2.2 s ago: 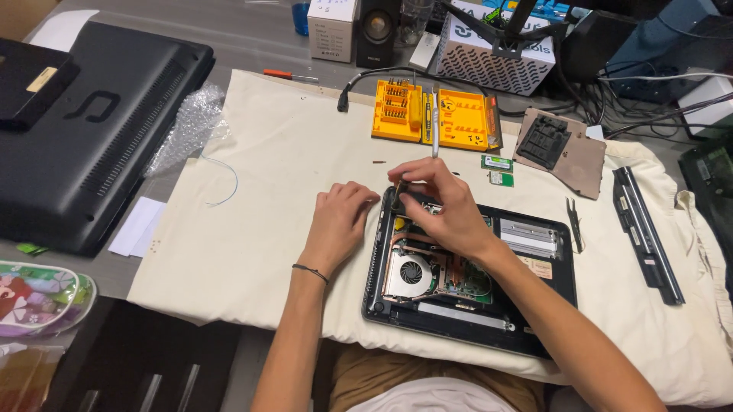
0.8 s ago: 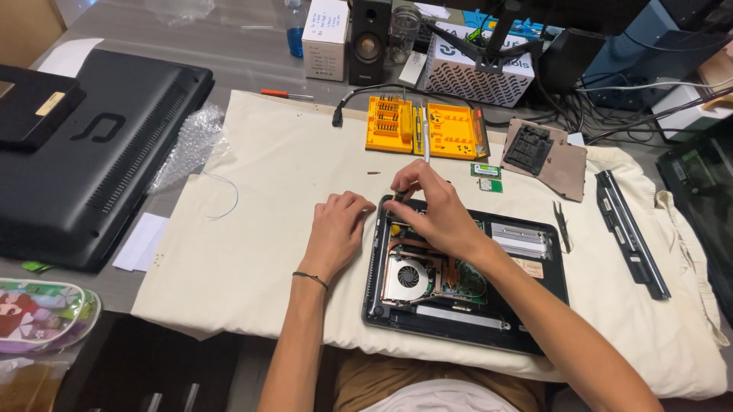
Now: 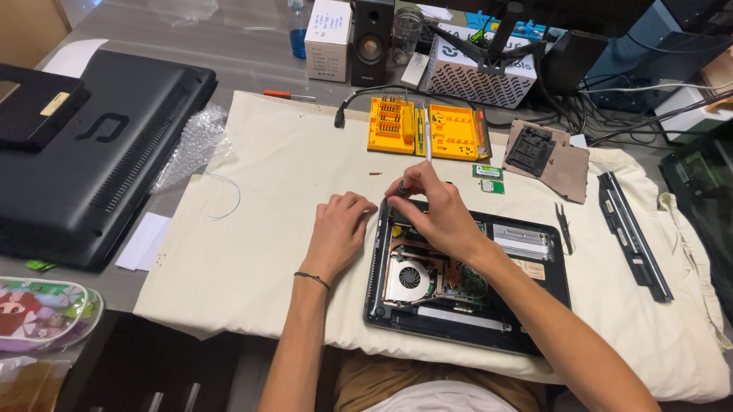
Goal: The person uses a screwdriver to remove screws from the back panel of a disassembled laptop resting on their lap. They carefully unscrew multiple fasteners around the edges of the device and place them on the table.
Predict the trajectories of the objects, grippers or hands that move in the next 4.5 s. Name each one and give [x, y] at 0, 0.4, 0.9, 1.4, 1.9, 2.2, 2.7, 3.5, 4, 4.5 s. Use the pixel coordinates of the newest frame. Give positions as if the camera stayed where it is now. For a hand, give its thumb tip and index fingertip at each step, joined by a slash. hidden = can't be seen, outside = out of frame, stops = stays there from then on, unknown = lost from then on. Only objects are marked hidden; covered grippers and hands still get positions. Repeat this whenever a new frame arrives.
right hand: [395, 199]/[406, 191] [395, 203]/[388, 194] [385, 204]/[388, 194] [391, 207]/[389, 199] [392, 204]/[392, 197] [389, 200]/[395, 197] [392, 205]/[388, 200] [392, 199]/[398, 198] stops

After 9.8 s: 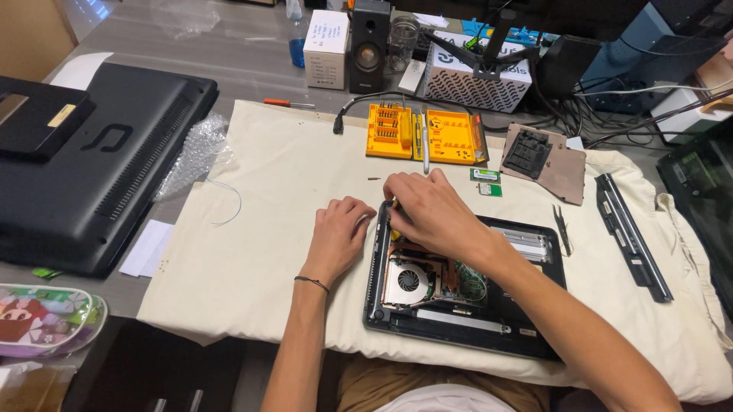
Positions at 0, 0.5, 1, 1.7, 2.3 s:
small black and yellow screwdriver: [395, 203] [399, 196] [398, 197] [401, 196] [430, 172]
right hand: [391, 210]/[393, 202] [390, 202]/[397, 195] [387, 204]/[393, 197] [391, 201]/[396, 193] [430, 168]/[437, 159]

